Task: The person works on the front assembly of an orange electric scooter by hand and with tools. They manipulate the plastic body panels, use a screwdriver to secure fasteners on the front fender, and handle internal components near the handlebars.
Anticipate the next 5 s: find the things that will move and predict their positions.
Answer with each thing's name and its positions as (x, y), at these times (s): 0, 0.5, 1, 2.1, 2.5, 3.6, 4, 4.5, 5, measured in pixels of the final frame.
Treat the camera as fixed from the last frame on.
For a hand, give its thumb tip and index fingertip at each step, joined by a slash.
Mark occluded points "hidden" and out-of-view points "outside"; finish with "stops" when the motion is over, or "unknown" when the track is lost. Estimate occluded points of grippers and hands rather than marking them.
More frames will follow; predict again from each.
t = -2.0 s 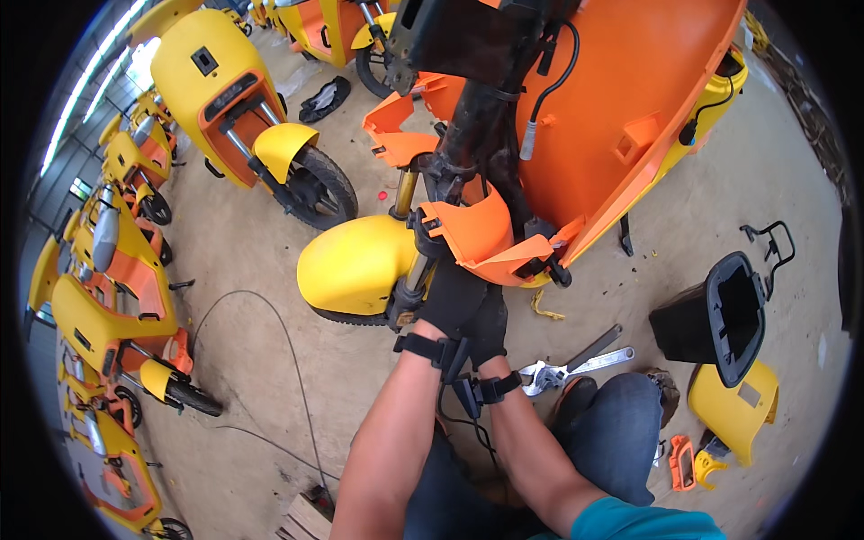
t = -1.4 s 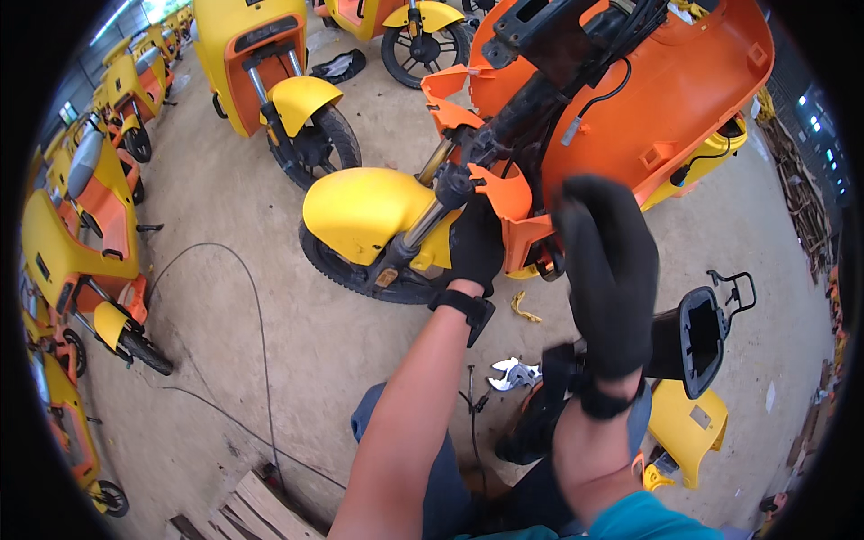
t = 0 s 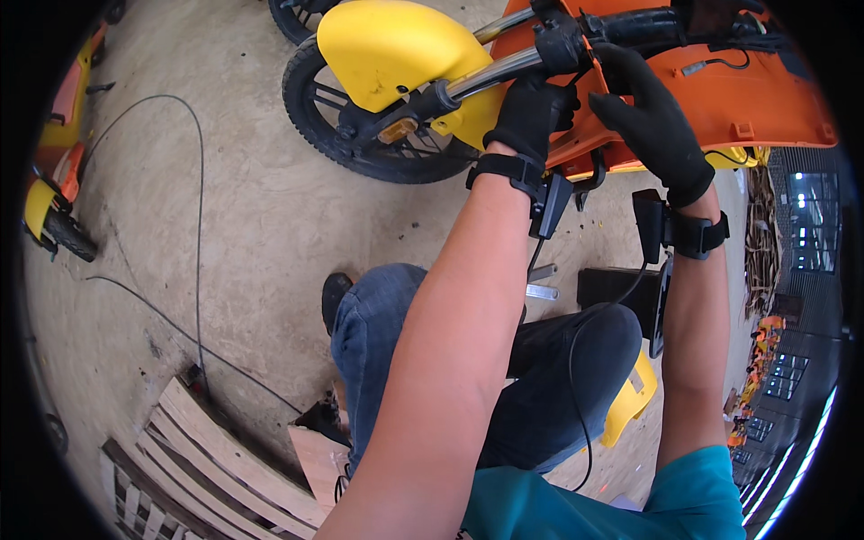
left hand: (571, 103)/(577, 93) (578, 106)/(578, 77) (565, 111)/(570, 102) (558, 99)/(563, 92) (564, 114)/(569, 97) (561, 121)/(568, 105) (574, 107)/(579, 109) (565, 86)/(565, 81) (547, 93)/(559, 83)
right hand: (596, 95)/(598, 55) (599, 94)/(596, 44) (596, 92)/(596, 41) (594, 98)/(595, 41) (594, 98)/(593, 42) (588, 94)/(589, 44) (593, 100)/(593, 46) (593, 98)/(601, 60) (625, 84)/(604, 53)

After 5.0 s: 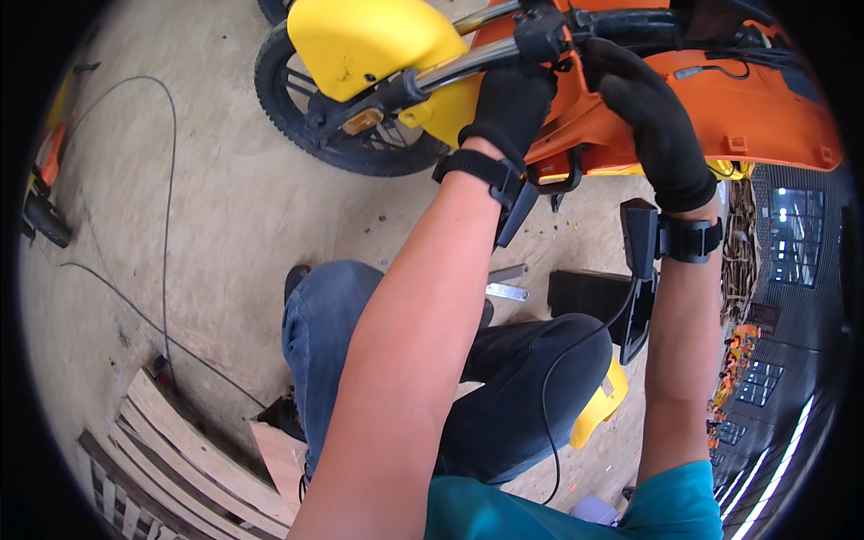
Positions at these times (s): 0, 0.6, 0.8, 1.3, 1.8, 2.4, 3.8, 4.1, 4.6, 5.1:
black brake cable: (564, 62) (579, 64) (585, 62) (563, 67) (576, 64) (548, 75) (572, 54) (589, 63) (630, 68) (636, 57)
left hand: (529, 89)/(542, 79) (532, 79)/(531, 76) (542, 86)/(539, 85) (537, 91)/(533, 90) (544, 74)/(542, 81) (510, 108)/(512, 113) (508, 93)/(512, 89) (532, 98)/(538, 93) (541, 105)/(547, 100) (528, 91)/(488, 10)
right hand: (612, 83)/(593, 49) (603, 49)/(596, 57) (616, 44)/(605, 56) (593, 88)/(590, 69) (606, 88)/(596, 58) (622, 86)/(608, 51) (624, 51)/(613, 56) (622, 84)/(627, 79) (778, 87)/(765, 84) (773, 62)/(761, 57)

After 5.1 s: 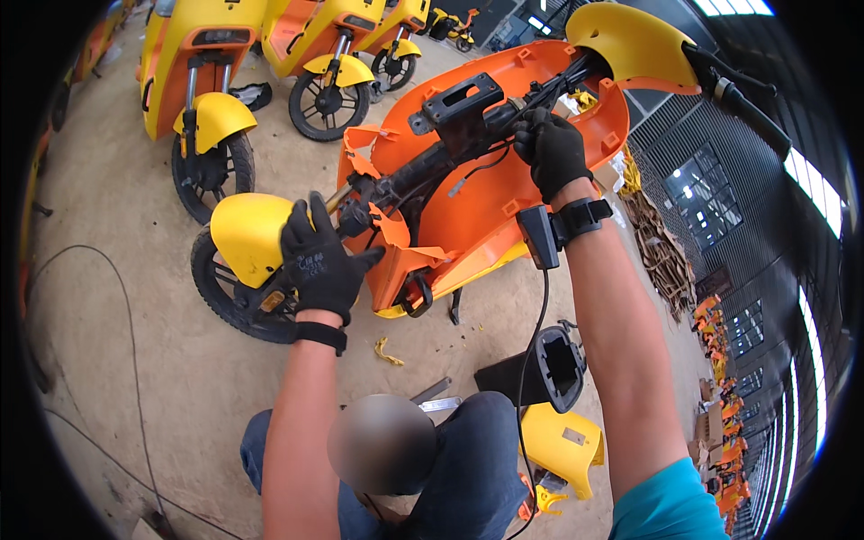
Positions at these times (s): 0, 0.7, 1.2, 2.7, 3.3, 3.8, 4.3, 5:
black brake cable: (429, 186) (369, 240) (370, 241) (419, 224) (402, 216) (393, 222) (368, 244) (353, 252)
left hand: (365, 249)/(322, 204) (363, 255)/(340, 230) (366, 257)/(344, 234) (386, 257)/(348, 210) (351, 248)/(341, 217) (346, 245)/(338, 227) (343, 254)/(338, 230) (321, 262)/(321, 239)
right hand: (534, 109)/(524, 114) (534, 95)/(527, 103) (509, 123)/(508, 139) (539, 136)/(531, 118) (534, 126)/(529, 111) (537, 134)/(526, 119) (511, 195)/(498, 179) (336, 272)/(338, 271)

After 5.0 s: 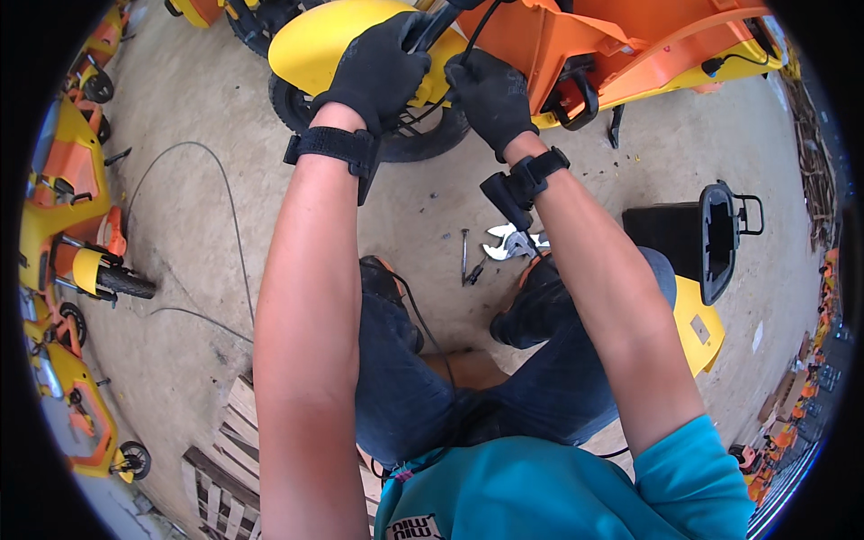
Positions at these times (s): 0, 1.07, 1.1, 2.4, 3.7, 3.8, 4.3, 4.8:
black brake cable: (471, 43) (465, 61) (466, 60) (472, 58) (487, 38) (485, 35) (479, 29) (488, 27)
left hand: (422, 57)/(419, 31) (423, 57)/(422, 25) (425, 56)/(423, 24) (427, 61)/(421, 35) (472, 66)/(425, 20) (462, 55)/(426, 22) (474, 51)/(434, 19) (456, 46)/(432, 20)
right hand: (449, 69)/(454, 69) (409, 121)/(401, 113) (409, 120)/(401, 112) (429, 116)/(422, 107) (456, 114)/(455, 111) (478, 78)/(478, 74) (468, 38)/outside (484, 28)/outside

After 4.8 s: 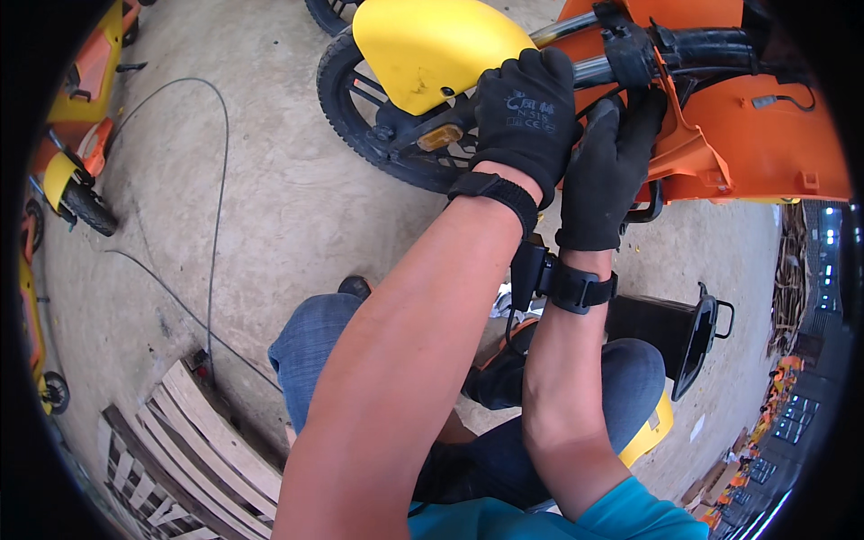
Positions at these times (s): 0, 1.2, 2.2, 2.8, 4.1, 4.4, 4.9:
black brake cable: (599, 99) (601, 89) (608, 97) (610, 97) (610, 97) (616, 90) (615, 91)
left hand: (553, 99)/(544, 63) (539, 92)/(527, 60) (552, 93)/(545, 66) (545, 96)/(538, 62) (553, 106)/(544, 53) (549, 103)/(539, 58) (555, 97)/(539, 61)
right hand: (608, 103)/(642, 86) (587, 116)/(641, 82) (661, 80)/(626, 45) (669, 59)/(655, 56) (574, 90)/(592, 68) (582, 94)/(589, 82) (588, 119)/(597, 95)

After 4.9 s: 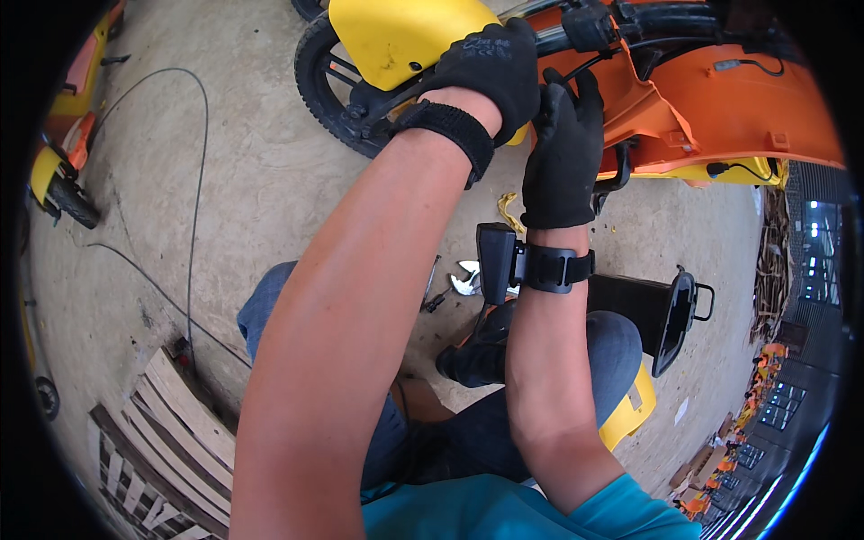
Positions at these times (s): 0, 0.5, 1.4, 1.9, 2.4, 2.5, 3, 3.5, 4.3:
black brake cable: (581, 67) (550, 88) (553, 85) (548, 79) (554, 84) (558, 89) (560, 91) (555, 83) (555, 83)
left hand: (522, 73)/(507, 42) (483, 35)/(482, 15) (527, 110)/(515, 60) (519, 108)/(503, 63) (524, 111)/(503, 68) (527, 114)/(507, 69) (525, 116)/(510, 68) (517, 114)/(501, 65) (520, 125)/(503, 63)
right hand: (550, 90)/(561, 70) (506, 135)/(508, 124) (519, 126)/(513, 124) unknown

